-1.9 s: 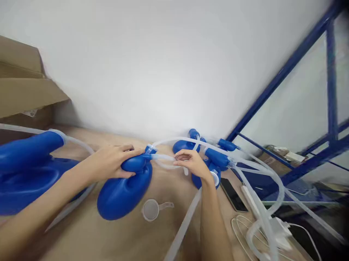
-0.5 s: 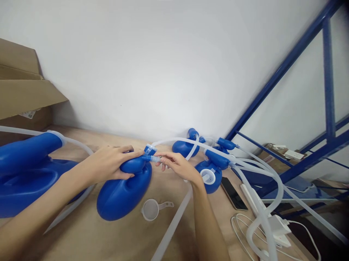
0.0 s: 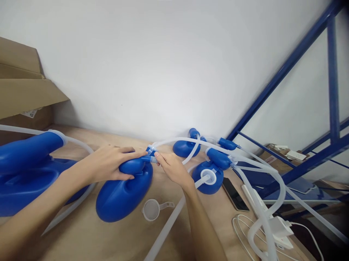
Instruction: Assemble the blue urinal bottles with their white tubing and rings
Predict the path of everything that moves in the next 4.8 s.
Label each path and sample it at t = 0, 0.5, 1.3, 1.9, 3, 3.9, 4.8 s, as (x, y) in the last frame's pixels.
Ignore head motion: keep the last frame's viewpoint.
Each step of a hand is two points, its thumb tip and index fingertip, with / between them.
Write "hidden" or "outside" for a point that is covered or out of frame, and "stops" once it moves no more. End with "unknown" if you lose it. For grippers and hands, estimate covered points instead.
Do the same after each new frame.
right hand: (156, 152)/(158, 168) (150, 152)/(150, 165) (152, 165)/(149, 160) (147, 160)/(145, 161) (154, 152)/(155, 156) (149, 151)/(148, 150) (148, 152)/(148, 155)

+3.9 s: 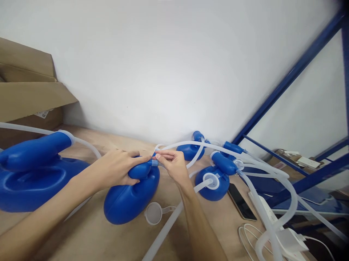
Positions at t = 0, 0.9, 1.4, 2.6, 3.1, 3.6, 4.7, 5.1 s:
blue urinal bottle: (132, 192) (131, 193) (132, 193) (140, 185) (145, 188) (147, 186) (139, 155) (154, 146)
translucent cap with strap: (154, 213) (154, 213) (154, 213) (164, 196) (167, 196) (193, 189) (235, 177) (232, 177)
white corrugated tube: (162, 166) (162, 167) (165, 167) (168, 182) (171, 179) (171, 178) (167, 158) (171, 157)
left hand: (135, 177)/(150, 158) (135, 177)/(149, 158) (135, 177)/(149, 157) (137, 168)/(149, 152) (144, 172)/(140, 133) (147, 171)/(130, 133) (136, 143)/(124, 128) (150, 136)/(144, 124)
right hand: (153, 154)/(152, 152) (152, 154)/(152, 157) (162, 156)/(161, 156) (171, 202)/(172, 201) (173, 199)/(174, 199) unknown

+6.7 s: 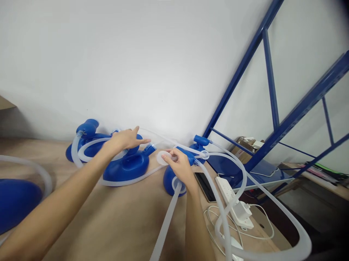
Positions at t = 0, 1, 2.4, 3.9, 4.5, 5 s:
blue urinal bottle: (127, 164) (127, 172) (147, 166) (131, 167) stops
translucent cap with strap: (163, 158) (160, 154) (179, 155) (153, 131) (151, 130) (155, 133)
left hand: (147, 142)/(135, 129) (127, 165)/(135, 139) (149, 173)/(149, 140) (143, 157)/(134, 137) (143, 156)/(132, 137) (142, 155)/(130, 135)
right hand: (162, 153)/(169, 160) (167, 143)/(151, 142) (160, 149)/(168, 133) (165, 152)/(161, 154) (157, 150)/(151, 150) (154, 149)/(152, 153)

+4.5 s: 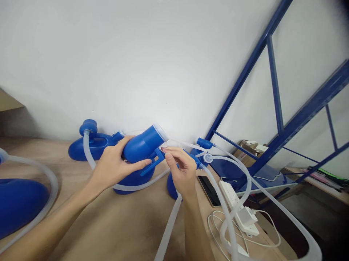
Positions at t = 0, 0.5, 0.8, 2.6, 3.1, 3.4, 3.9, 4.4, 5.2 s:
blue urinal bottle: (137, 169) (137, 170) (135, 169) (130, 175) (132, 180) (133, 181) (149, 166) (155, 151) (172, 148)
blue urinal bottle: (176, 183) (176, 183) (176, 183) (176, 183) (176, 183) (176, 183) (176, 183) (176, 183) (169, 173)
translucent cap with strap: (161, 133) (163, 136) (161, 136) (152, 164) (151, 169) (154, 171) (162, 161) (165, 143) (184, 140)
left hand: (152, 158)/(140, 139) (150, 158)/(138, 137) (148, 156)/(135, 134) (140, 164)/(146, 150) (125, 150)/(129, 149) (122, 154)/(129, 142) (145, 183)/(150, 168) (150, 166)/(148, 153) (164, 170)/(164, 159)
right hand: (167, 153)/(161, 153) (163, 152)/(161, 155) (159, 153)/(158, 154) (148, 155)/(143, 157) (148, 160)/(141, 161) unknown

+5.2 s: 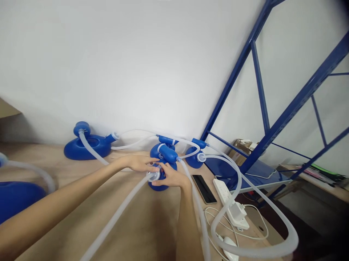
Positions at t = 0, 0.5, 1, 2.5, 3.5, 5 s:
blue urinal bottle: (162, 172) (133, 168) hidden (134, 151) stops
blue urinal bottle: (195, 156) (195, 156) (195, 156) (194, 195) (143, 211) (143, 193)
translucent cap with strap: hidden hidden hidden (175, 160) (135, 171) (127, 166)
left hand: (157, 170)/(159, 160) (115, 179)/(124, 159) unknown
right hand: (151, 186)/(154, 164) (116, 186)/(125, 161) (183, 209)/(162, 194) (228, 170)/(235, 167) (181, 222)/(181, 214) (143, 160)/(143, 154)

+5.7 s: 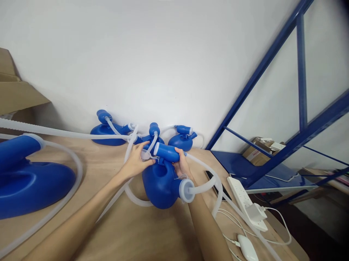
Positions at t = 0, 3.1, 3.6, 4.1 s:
blue urinal bottle: (162, 182) (167, 188) (167, 191) (167, 193)
translucent cap with strap: (145, 154) (133, 179) stops
white plastic ring: (156, 149) (155, 158) (152, 163) (138, 175)
left hand: (156, 160)/(150, 142) (152, 165)/(152, 162) (153, 167)/(147, 168) (141, 179)/(138, 174)

